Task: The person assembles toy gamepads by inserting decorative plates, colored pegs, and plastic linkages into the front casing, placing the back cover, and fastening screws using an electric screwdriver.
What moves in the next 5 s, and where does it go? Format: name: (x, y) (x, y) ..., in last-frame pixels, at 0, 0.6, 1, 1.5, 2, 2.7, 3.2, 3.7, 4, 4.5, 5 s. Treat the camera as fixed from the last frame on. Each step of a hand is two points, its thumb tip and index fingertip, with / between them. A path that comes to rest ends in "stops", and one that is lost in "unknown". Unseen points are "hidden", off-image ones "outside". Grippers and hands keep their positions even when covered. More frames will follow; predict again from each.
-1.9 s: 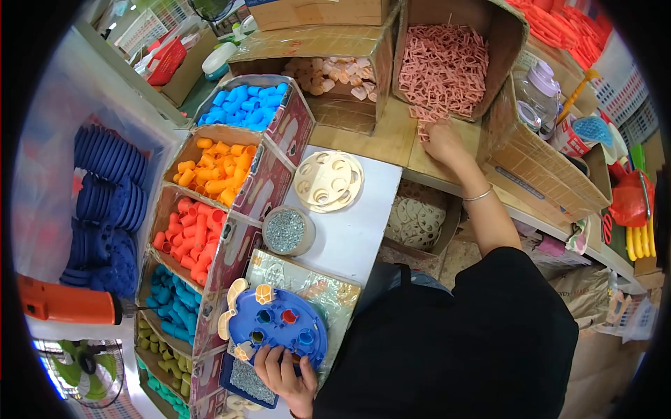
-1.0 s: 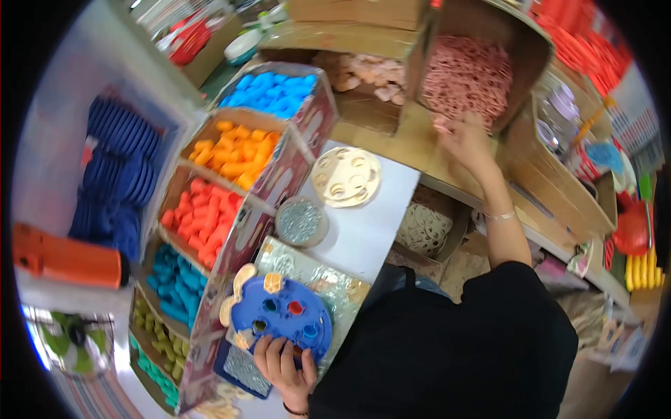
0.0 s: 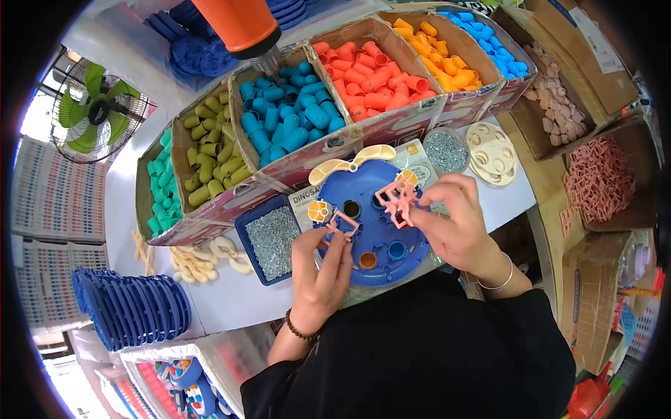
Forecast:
round blue back cover: hidden hidden hidden hidden hidden hidden hidden (82, 298) (77, 310) (101, 274) (190, 205)
pink plastic linkage: (402, 207) (407, 200) (396, 248) (382, 255) stops
left hand: (338, 245)/(338, 231) (358, 241)/(354, 223) (346, 246)/(343, 223) (370, 278)/(369, 266) (374, 279)/(372, 267) (374, 264)/(358, 233) (373, 262)/(349, 225) (96, 293)/(84, 311) (91, 320)/(87, 326) (135, 331)/(123, 323) (194, 280)/(185, 251)
right hand: (421, 220)/(419, 214) (422, 218)/(422, 208) (406, 259)/(413, 241) (403, 263)/(405, 255) (402, 259)/(405, 253) (392, 260)/(389, 216) (393, 257)/(396, 201) (406, 248)/(421, 200) (411, 238)/(418, 202) (394, 260)/(393, 218) (429, 238)/(418, 190)

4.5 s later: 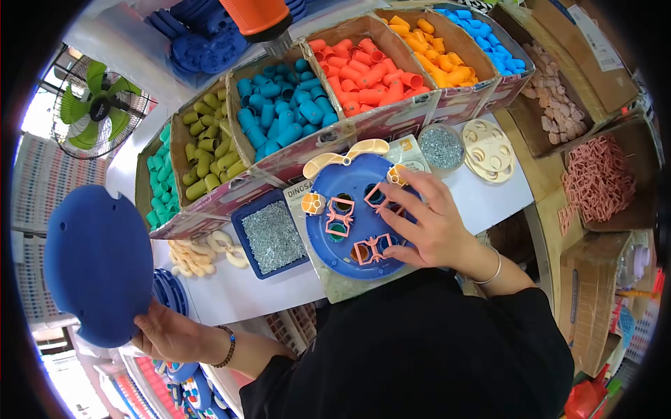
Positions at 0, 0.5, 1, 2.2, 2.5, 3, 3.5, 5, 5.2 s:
blue toy front casing with cream trim: (361, 216) (361, 216) (361, 216) (386, 215) (390, 214) (387, 218) (373, 221) (353, 232) (353, 242)
round blue back cover: (100, 265) (186, 198) (403, 214) (402, 217) (400, 218) (389, 222) (375, 223) (368, 245) (367, 252)
left hand: (131, 321)/(120, 314) (189, 272)/(181, 243) (361, 277)/(319, 231) (330, 240)/(322, 210) (337, 244)/(321, 205) (341, 248)/(319, 199) (333, 237)/(325, 199) (340, 259)/(297, 213) (370, 269)/(320, 221)
right hand: (386, 255)/(385, 212) (418, 231)/(408, 184) (435, 211)/(434, 186) (432, 190)/(438, 197) (431, 191)/(431, 196) (416, 190)/(424, 205) (404, 207)/(415, 194) (420, 234)/(417, 175) (423, 240)/(415, 187)

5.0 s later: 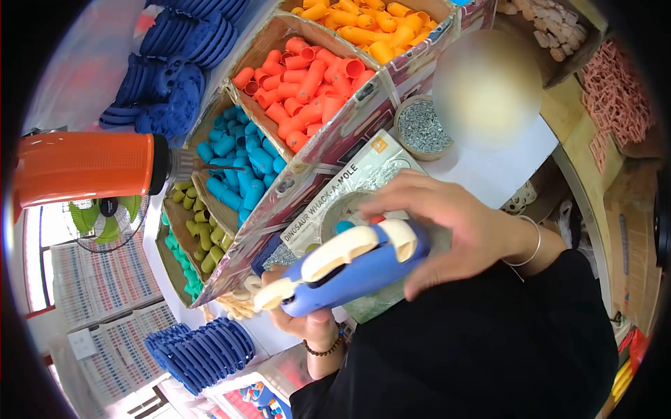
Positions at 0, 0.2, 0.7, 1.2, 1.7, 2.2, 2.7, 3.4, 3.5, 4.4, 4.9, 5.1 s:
blue toy front casing with cream trim: (351, 262) (346, 278) (342, 245) (360, 235) (358, 255) (302, 262) (333, 250) (362, 235) stops
round blue back cover: (362, 281) (357, 292) (354, 257) (369, 244) (362, 257) (300, 248) (333, 248) (361, 238) stops
left hand: (322, 321)/(285, 271) (349, 327)/(302, 279) (325, 304)/(294, 271) (356, 299)/(314, 264) (359, 325)/(299, 273) (315, 284)/(272, 279) (338, 294)/(313, 303) (295, 275)/(291, 271) (294, 275)/(291, 273) (311, 251)/(302, 247) (293, 279)/(287, 272) (294, 276)/(292, 275)
right hand: (397, 278)/(372, 215) (396, 292)/(367, 240) (397, 256)/(384, 199) (414, 252)/(398, 198) (429, 293)/(402, 207) (339, 292)/(293, 266) (382, 281)/(353, 287) (421, 130)/(420, 121) (421, 131)/(422, 125) (375, 196)/(369, 190) (421, 132)/(417, 118) (419, 130)/(420, 125)

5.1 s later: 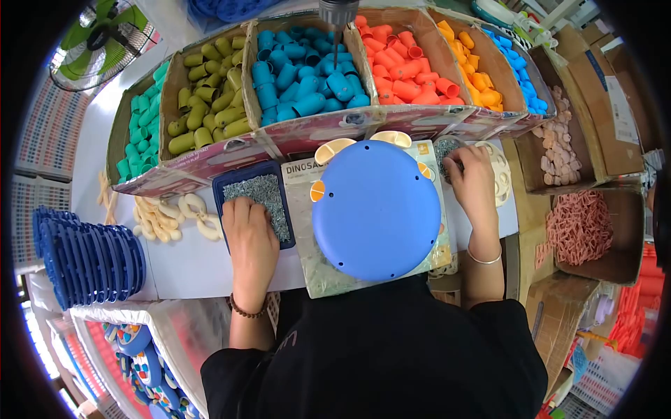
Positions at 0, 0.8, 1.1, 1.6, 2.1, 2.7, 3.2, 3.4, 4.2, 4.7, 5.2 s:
left hand: (263, 217)/(264, 213) (331, 272)/(330, 269) (338, 270)/(337, 266) (320, 261)/(308, 258) (253, 214)/(252, 212) (257, 219)/(257, 219) (263, 219)/(262, 222) (264, 218)/(263, 222) (376, 293)/(376, 288) (383, 272)/(386, 230) unknown
right hand: (450, 161)/(453, 158) (457, 201)/(455, 201) (436, 242)/(434, 237) (429, 249)/(428, 237) (444, 235)/(442, 225) (398, 270)/(395, 269) (392, 279)/(391, 277) (392, 281)/(390, 278) (379, 295)/(379, 289) (392, 153)/(392, 147) (370, 159)/(368, 150)

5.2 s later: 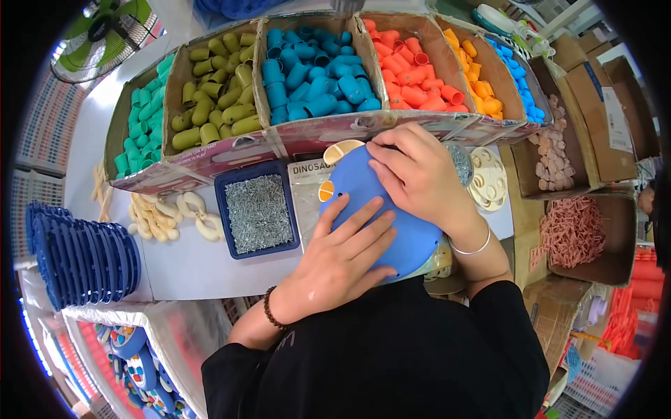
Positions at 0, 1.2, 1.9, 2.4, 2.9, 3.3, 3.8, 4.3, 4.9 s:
orange electric screwdriver: (347, 5) (481, 20) (465, 27) (570, 115) (572, 138) (566, 315) (539, 277) (417, 385) (362, 354)
right hand: (379, 162)/(379, 153) (526, 1)/outside (520, 46)/(350, 24) (613, 180)/(487, 61) (596, 187)/(485, 80) (589, 347)/(592, 250) (551, 306)/(537, 260) (571, 405)/(572, 314) (496, 386)/(478, 346)

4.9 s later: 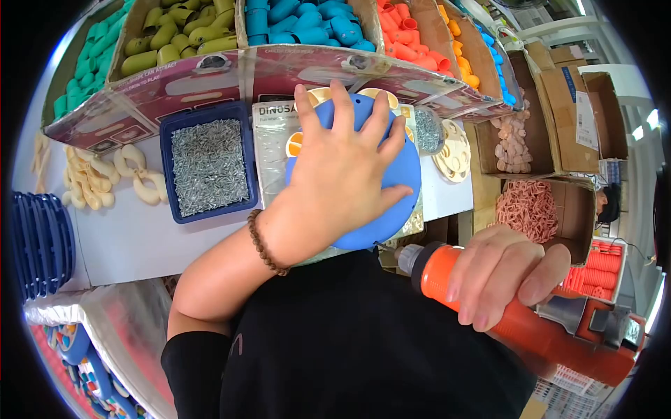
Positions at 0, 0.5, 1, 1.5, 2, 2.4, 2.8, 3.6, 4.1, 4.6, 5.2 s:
blue toy front casing with cream trim: (353, 171) (350, 172) (343, 166) (341, 170) (342, 170) (343, 170) (358, 169) (244, 314) hidden hidden hidden
round blue back cover: (354, 173) (352, 174) (345, 169) (343, 172) (344, 172) (345, 172) (359, 172) (244, 326) hidden hidden hidden
orange electric screwdriver: (524, 312) (629, 239) outside (466, 22) (128, 386) (60, 355) hidden hidden hidden hidden hidden
left hand: (398, 180)/(394, 119) (330, 173)/(302, 119) (327, 179)/(297, 126) (323, 178)/(306, 129) (337, 193)/(331, 143) (335, 190)/(332, 145) (320, 187)/(310, 131) (247, 311)/(162, 320) outside/(160, 405) unknown
right hand: (538, 340)/(529, 298) (640, 278)/(613, 88) (649, 204)/outside unknown

